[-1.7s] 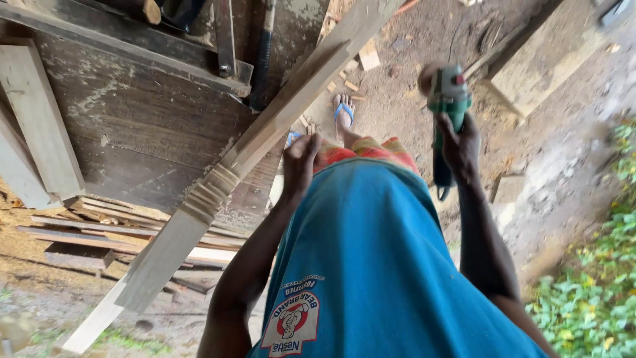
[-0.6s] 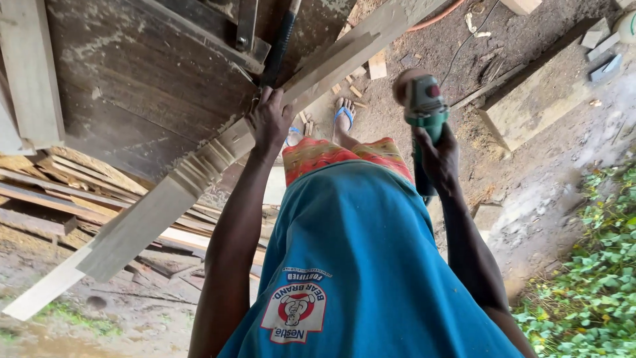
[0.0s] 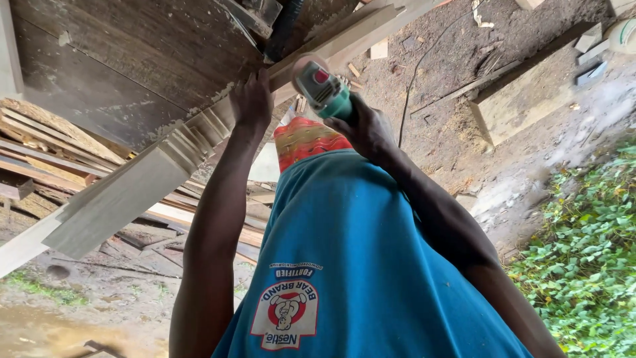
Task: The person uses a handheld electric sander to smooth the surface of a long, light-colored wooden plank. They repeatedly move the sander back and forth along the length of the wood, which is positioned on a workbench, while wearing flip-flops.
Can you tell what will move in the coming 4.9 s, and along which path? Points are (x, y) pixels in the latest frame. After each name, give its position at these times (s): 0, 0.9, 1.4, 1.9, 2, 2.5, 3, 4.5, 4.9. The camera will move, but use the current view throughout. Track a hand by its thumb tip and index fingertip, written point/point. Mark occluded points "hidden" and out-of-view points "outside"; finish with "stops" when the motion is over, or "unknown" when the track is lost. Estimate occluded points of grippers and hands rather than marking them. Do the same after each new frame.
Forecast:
green handheld electric sander: (333, 99) (372, 76) (401, 64) (431, 64) (393, 75) (399, 69) (480, 81) (329, 105) (359, 89)
long carved wooden plank: (270, 85) (272, 83) (274, 81) (275, 81) (276, 79) (277, 82) (283, 82) (270, 88) (269, 88)
left hand: (268, 88)/(264, 82) (265, 88)/(262, 73) (272, 94)/(262, 74) (272, 95)/(261, 75) (272, 97)/(262, 73) (272, 96)/(262, 79) (279, 113)/(287, 75) (263, 94)/(259, 85) (267, 103)/(259, 80)
right hand: (322, 121)/(341, 104) (363, 94)/(377, 88) (389, 82)/(399, 76) (415, 73)/(420, 69) (382, 92)/(391, 81) (388, 86)/(401, 76) (471, 83)/(469, 85) (323, 125)/(342, 98) (351, 108)/(366, 94)

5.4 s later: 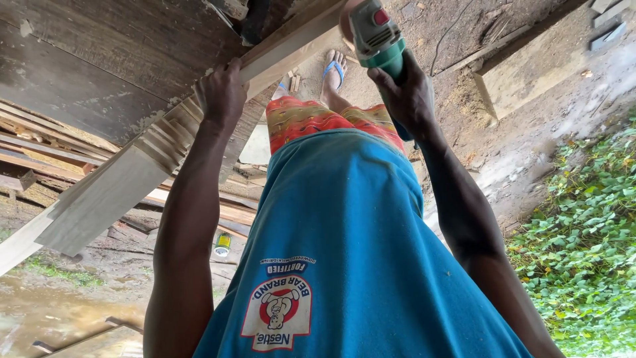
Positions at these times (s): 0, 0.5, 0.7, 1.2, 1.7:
green handheld electric sander: (383, 54) (416, 43) (337, 77) (352, 65) (416, 40)
right hand: (371, 72)/(383, 67) (398, 57)/(405, 52) (331, 97)/(345, 79) (342, 86)/(360, 72) (403, 50)/(412, 43)

